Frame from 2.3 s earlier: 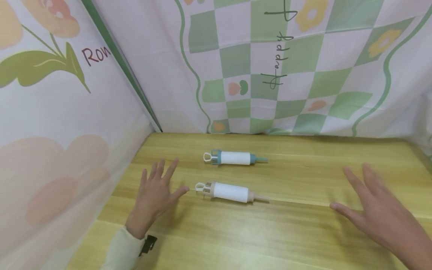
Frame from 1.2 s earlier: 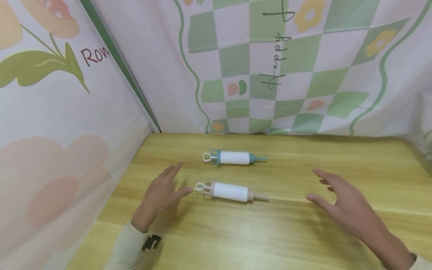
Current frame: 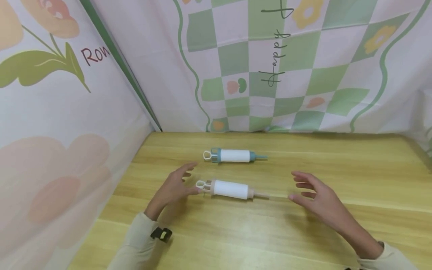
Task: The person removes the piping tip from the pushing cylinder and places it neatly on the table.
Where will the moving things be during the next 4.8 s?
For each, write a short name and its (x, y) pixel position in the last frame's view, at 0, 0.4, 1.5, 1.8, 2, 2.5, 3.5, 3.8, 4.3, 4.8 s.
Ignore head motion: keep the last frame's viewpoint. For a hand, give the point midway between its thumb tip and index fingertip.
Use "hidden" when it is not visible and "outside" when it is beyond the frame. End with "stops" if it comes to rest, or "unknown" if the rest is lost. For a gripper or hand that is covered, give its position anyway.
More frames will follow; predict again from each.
left hand: (208, 177) (211, 178) (217, 185) (219, 185) (220, 186) (220, 185) (225, 186) stops
right hand: (300, 183) (296, 186) (283, 188) (279, 189) (277, 190) (272, 190) (264, 190) (262, 190) (259, 189) (259, 192)

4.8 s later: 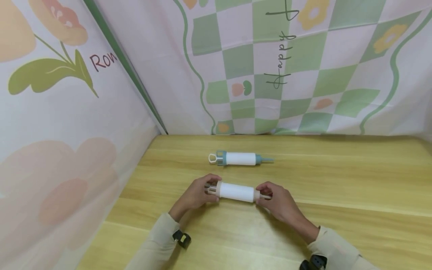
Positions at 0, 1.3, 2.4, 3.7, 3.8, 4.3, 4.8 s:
white piping cylinder with beige plunger cap: (232, 191) (235, 187) (249, 186) (257, 186) stops
beige screw-on ring: (257, 195) (262, 189) (280, 187) (288, 187) stops
long beige piping tip: (267, 197) (272, 189) (292, 187) (303, 187) (304, 187) (302, 187) (300, 187)
left hand: (229, 190) (230, 186) (242, 184) (250, 186) stops
right hand: (265, 195) (269, 186) (286, 184) (297, 182) (297, 182) (296, 185) (295, 185)

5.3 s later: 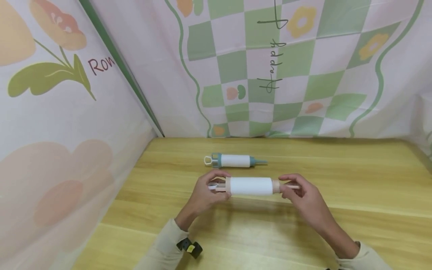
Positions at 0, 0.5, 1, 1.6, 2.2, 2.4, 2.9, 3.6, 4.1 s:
long beige piping tip: (291, 187) (293, 190) (291, 190) (288, 190) (294, 191) (294, 192) (288, 191) (290, 190) (283, 190)

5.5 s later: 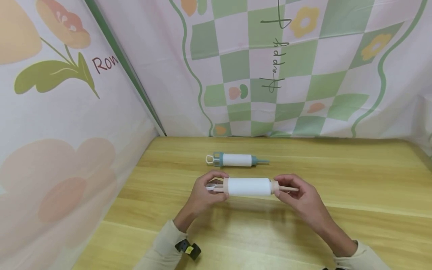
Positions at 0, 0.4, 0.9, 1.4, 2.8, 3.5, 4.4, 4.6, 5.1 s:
white piping cylinder with beige plunger cap: (244, 187) (243, 187) (244, 188) (243, 188) (233, 185) (228, 189) (224, 192) stops
left hand: (237, 186) (237, 187) (237, 187) (237, 185) (227, 186) (221, 190) (218, 194) stops
right hand: (284, 185) (289, 180) (285, 183) (285, 184) (291, 185) (292, 188) unknown

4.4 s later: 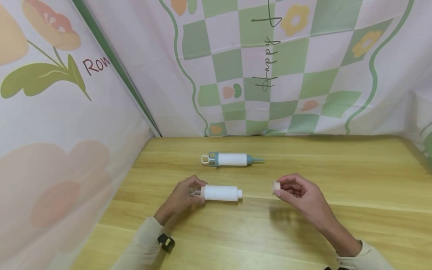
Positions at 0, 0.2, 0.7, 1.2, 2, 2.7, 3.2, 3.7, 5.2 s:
beige screw-on ring: (277, 187) (277, 187) (276, 188) (276, 188) (276, 189) (276, 189) (274, 191) (270, 192) (266, 192)
long beige piping tip: (289, 190) (289, 190) (288, 191) (288, 191) (288, 192) (286, 186) (283, 187) (280, 189) (276, 195)
left hand: (213, 194) (214, 194) (214, 194) (213, 192) (215, 187) (234, 187) (250, 190) (270, 193) (273, 193)

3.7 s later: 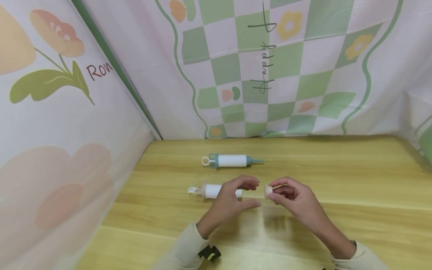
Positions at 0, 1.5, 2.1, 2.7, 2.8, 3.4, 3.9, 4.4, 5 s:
long beige piping tip: (277, 187) (274, 194) (273, 193) (272, 193) (272, 193) (270, 193) (257, 190) hidden hidden

